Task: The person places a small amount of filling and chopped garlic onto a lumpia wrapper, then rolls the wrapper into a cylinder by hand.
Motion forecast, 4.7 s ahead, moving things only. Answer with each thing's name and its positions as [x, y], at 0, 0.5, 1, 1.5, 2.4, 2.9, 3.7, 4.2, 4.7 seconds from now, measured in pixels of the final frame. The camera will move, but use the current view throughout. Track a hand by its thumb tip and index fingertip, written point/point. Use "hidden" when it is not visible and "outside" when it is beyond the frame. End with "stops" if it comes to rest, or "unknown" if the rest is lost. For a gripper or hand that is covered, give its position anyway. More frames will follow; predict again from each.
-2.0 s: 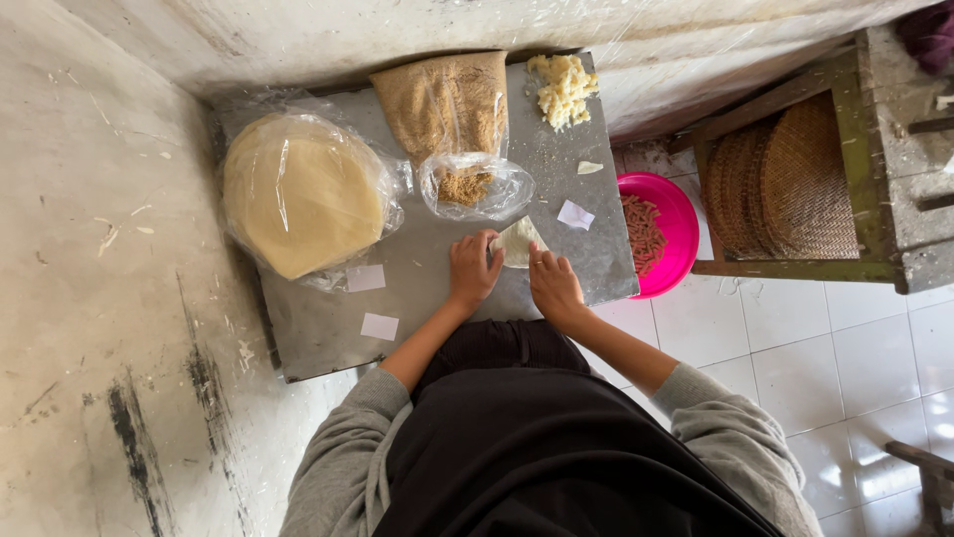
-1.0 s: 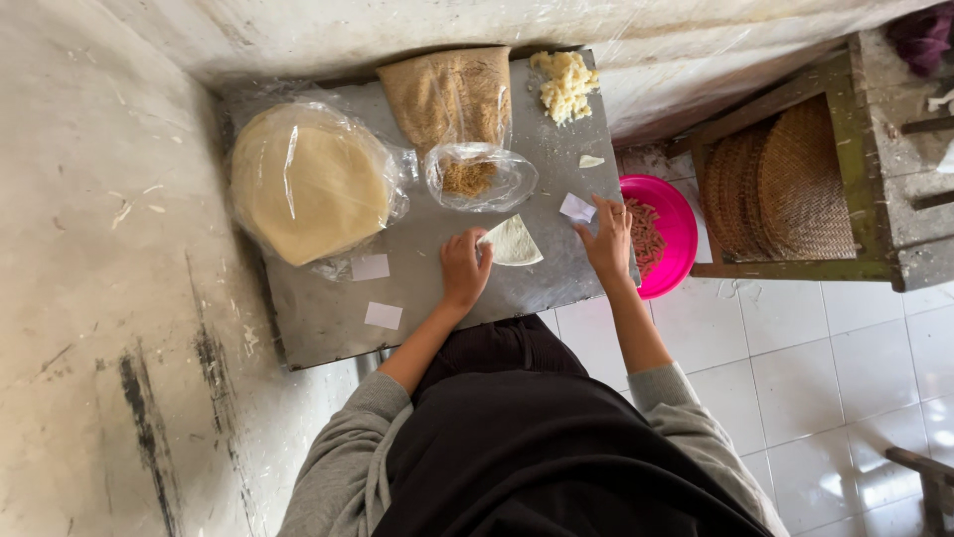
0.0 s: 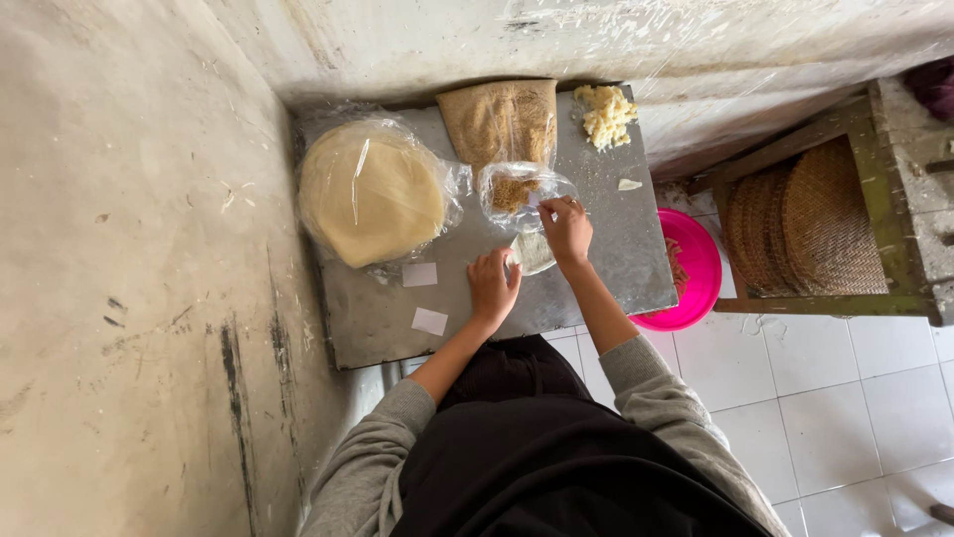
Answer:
creased white paper scoop: [537, 200] [534, 205] [531, 210] [545, 253] [599, 238] [612, 233] stops
left hand: [518, 266]/[510, 253] [520, 266]/[510, 253] [516, 262]/[507, 247] [513, 261]/[505, 245] [512, 271]/[505, 257] [525, 289]/[515, 263] [528, 291]/[522, 265] [523, 280]/[524, 263] [522, 275]/[525, 261]
right hand: [540, 208]/[543, 207] [523, 196]/[527, 197] [536, 216]/[539, 212] [551, 258]/[551, 255] [615, 242]/[612, 225] [558, 262]/[568, 252] [541, 263]/[539, 253] stops

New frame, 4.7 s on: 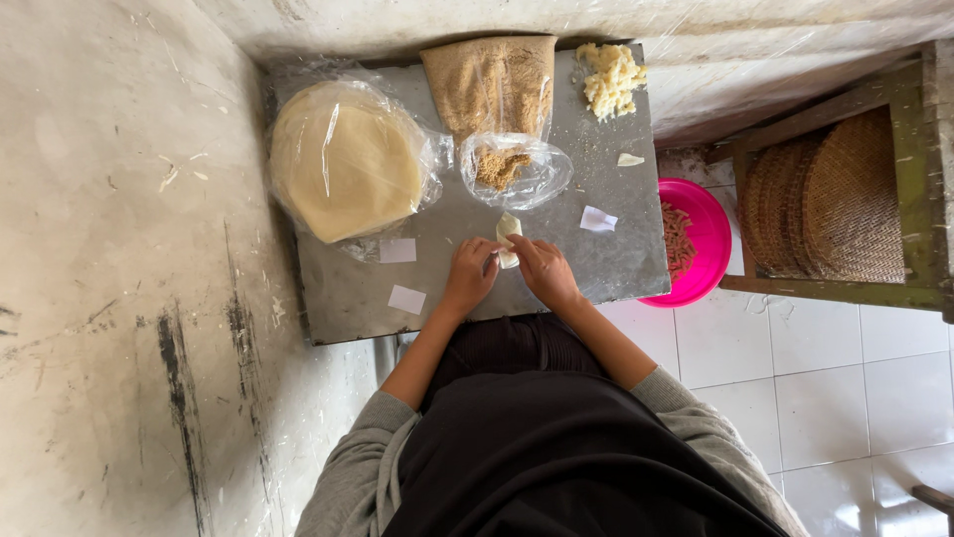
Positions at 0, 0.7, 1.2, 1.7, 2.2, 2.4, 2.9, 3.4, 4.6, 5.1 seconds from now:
small triangular lumpia wrapper: [508, 240] [505, 234] [505, 231] [506, 230] [507, 230] [506, 229] [508, 241] [507, 230] [543, 228] [546, 220]
left hand: [497, 259]/[501, 246] [500, 245]/[495, 242] [500, 243]/[496, 241] [501, 236]/[494, 235] [504, 244]/[499, 241] [501, 238]/[494, 236] [497, 238]/[483, 229] [487, 240]/[475, 232] [539, 233]/[537, 222] [541, 226]/[537, 215]
right hand: [519, 254]/[511, 236] [511, 250]/[514, 229] [515, 242]/[512, 238] [513, 236]/[514, 230] [516, 246]/[513, 239] [515, 235]/[513, 229] [527, 263]/[515, 241] [532, 243]/[511, 208] [621, 158]/[602, 124] [606, 188]/[582, 176]

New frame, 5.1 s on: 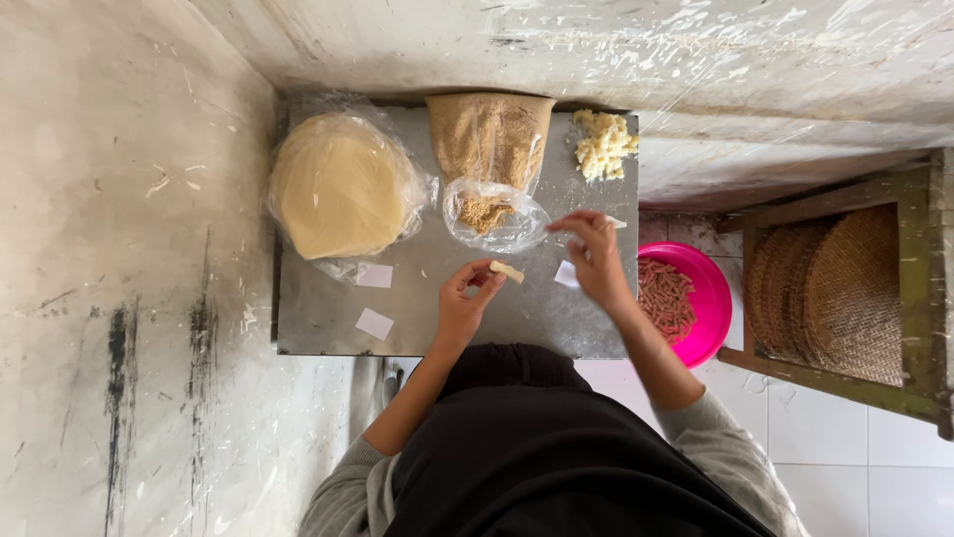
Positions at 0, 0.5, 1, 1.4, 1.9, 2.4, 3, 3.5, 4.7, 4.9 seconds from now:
small triangular lumpia wrapper: [507, 272] [510, 281] [505, 281] [510, 283] [519, 290] [521, 298] [520, 313] [535, 316] [525, 316] [526, 320]
left hand: [501, 277]/[499, 265] [507, 290]/[505, 271] [508, 290]/[503, 274] [504, 291]/[501, 275] [514, 296]/[512, 283] [514, 300]/[512, 291] [512, 313]/[515, 302] [523, 322]/[525, 311] [513, 314]/[514, 307] [509, 316]/[514, 312]
right hand: [575, 247]/[550, 232] [543, 289]/[524, 276] [551, 296]/[520, 281] [557, 299]/[538, 279] [541, 309]/[527, 294] [557, 303]/[536, 295] [541, 313]/[542, 306] [534, 318]/[531, 323] [530, 314]/[538, 318] [531, 318]/[546, 320]

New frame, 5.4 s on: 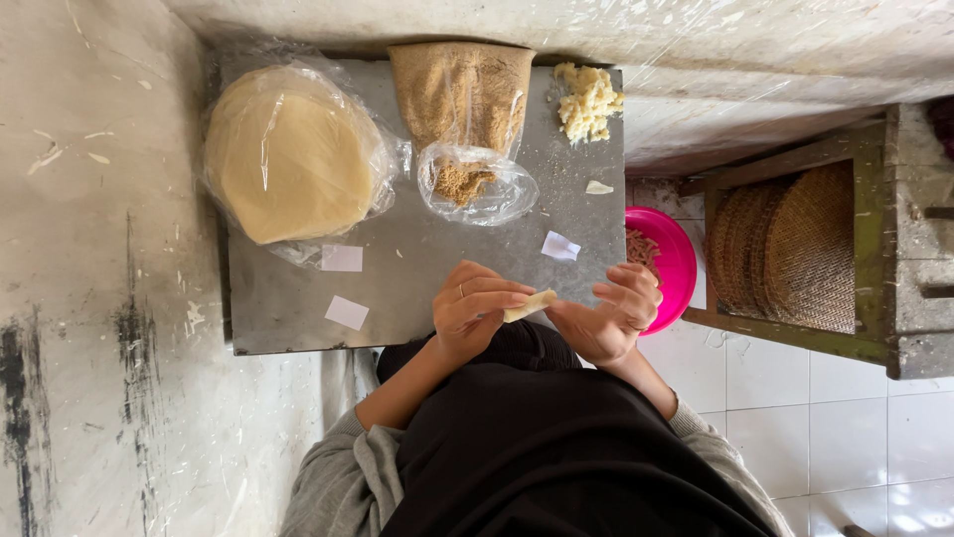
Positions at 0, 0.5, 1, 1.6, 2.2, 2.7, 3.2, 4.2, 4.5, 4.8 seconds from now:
small triangular lumpia wrapper: [529, 304] [492, 256] [505, 253] [507, 265] [502, 282] [500, 274] [505, 277] [505, 273] [496, 271] [497, 267]
left hand: [514, 297]/[521, 298] [482, 260]/[480, 248] [495, 254]/[495, 243] [503, 266]/[502, 253] [495, 276]/[499, 270] [495, 271]/[495, 263] [497, 272]/[502, 266] [495, 276]/[492, 266] [486, 276]/[480, 265] [493, 273]/[486, 263]
right hand: [534, 301]/[560, 301] [613, 163]/[594, 138] [608, 178]/[582, 149] [560, 262]/[523, 253] [555, 275]/[521, 269] [544, 283]/[516, 267] [557, 280]/[525, 263] [526, 276]/[516, 271] [522, 289]/[532, 277] [515, 275]/[526, 264]

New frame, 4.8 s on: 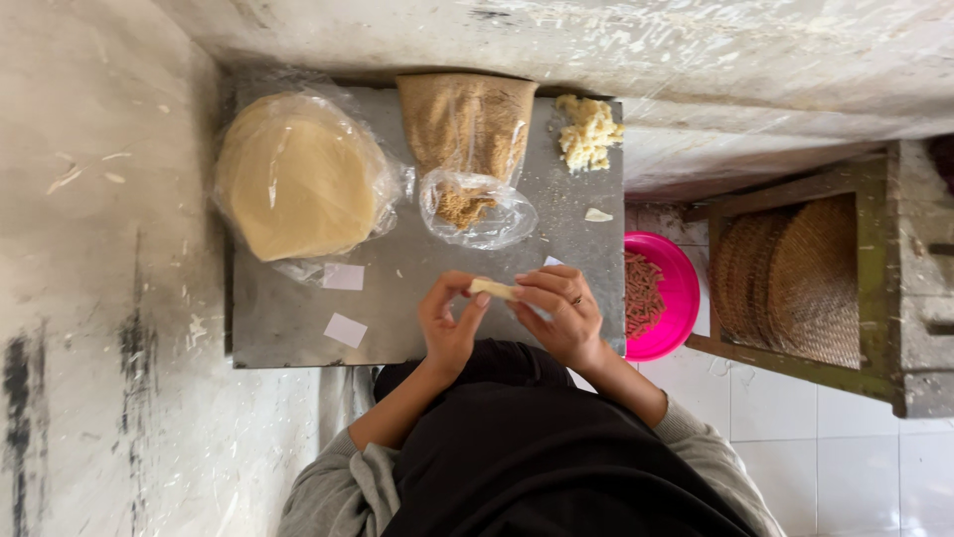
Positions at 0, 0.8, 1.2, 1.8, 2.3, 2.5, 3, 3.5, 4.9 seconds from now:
unlabeled plastic pack of round wrappers: [300, 175] [285, 175] [277, 174] [224, 145] [255, 156] [252, 153] [224, 154] [213, 168] [275, 162]
labeled plastic pack of round wrappers: hidden [360, 209] [360, 209] [360, 209] [333, 169] [296, 140] [260, 149] [251, 160] [341, 173]
labeled plastic pack of round wrappers: hidden hidden hidden [365, 184] [331, 152] [318, 141] [285, 141] [369, 220] [369, 220]
orange-handled scissors: hidden hidden hidden hidden hidden [340, 187] [335, 186] [379, 280] [387, 284]
empty clear plastic bag: hidden hidden hidden hidden hidden [365, 168] [338, 136] [362, 253] [366, 276]
left hand: [489, 294]/[483, 283] [326, 225]/[315, 192] [332, 221]/[300, 193] [262, 198]/[257, 194] [359, 218]/[299, 172] [312, 193]/[291, 204] [282, 200]/[267, 200] [265, 211]/[254, 208] [341, 210]/[311, 186]
right hand: [510, 296]/[521, 286] [587, 233]/[592, 212] [418, 217]/[414, 187] [397, 182]/[390, 151] [354, 139]/[351, 112] [344, 124]/[351, 96] [348, 206]/[348, 158] [399, 289]/[387, 245] [371, 167]/[374, 129]

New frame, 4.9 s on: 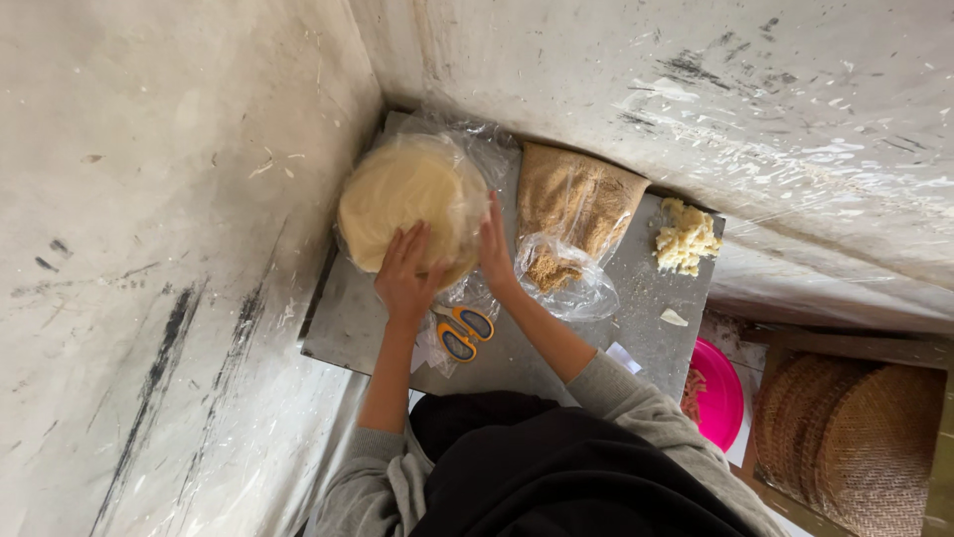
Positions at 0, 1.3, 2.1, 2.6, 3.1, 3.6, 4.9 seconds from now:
unlabeled plastic pack of round wrappers: [405, 201] [404, 225] [432, 275] [468, 338] [432, 349] [426, 346] [401, 336]
labeled plastic pack of round wrappers: [455, 224] hidden [407, 203] stops
left hand: [444, 256]/[425, 228] [436, 279]/[439, 275] [402, 254]/[390, 229] [421, 329]/[426, 328] [375, 374]/[353, 346] [379, 336]/[381, 335] [349, 320]/[354, 318]
right hand: [478, 222]/[491, 189] [474, 237]/[465, 238] [447, 268]/[439, 241] [521, 375]/[529, 329] [546, 337]/[570, 312] [522, 311]/[505, 317] [494, 348]/[479, 324]

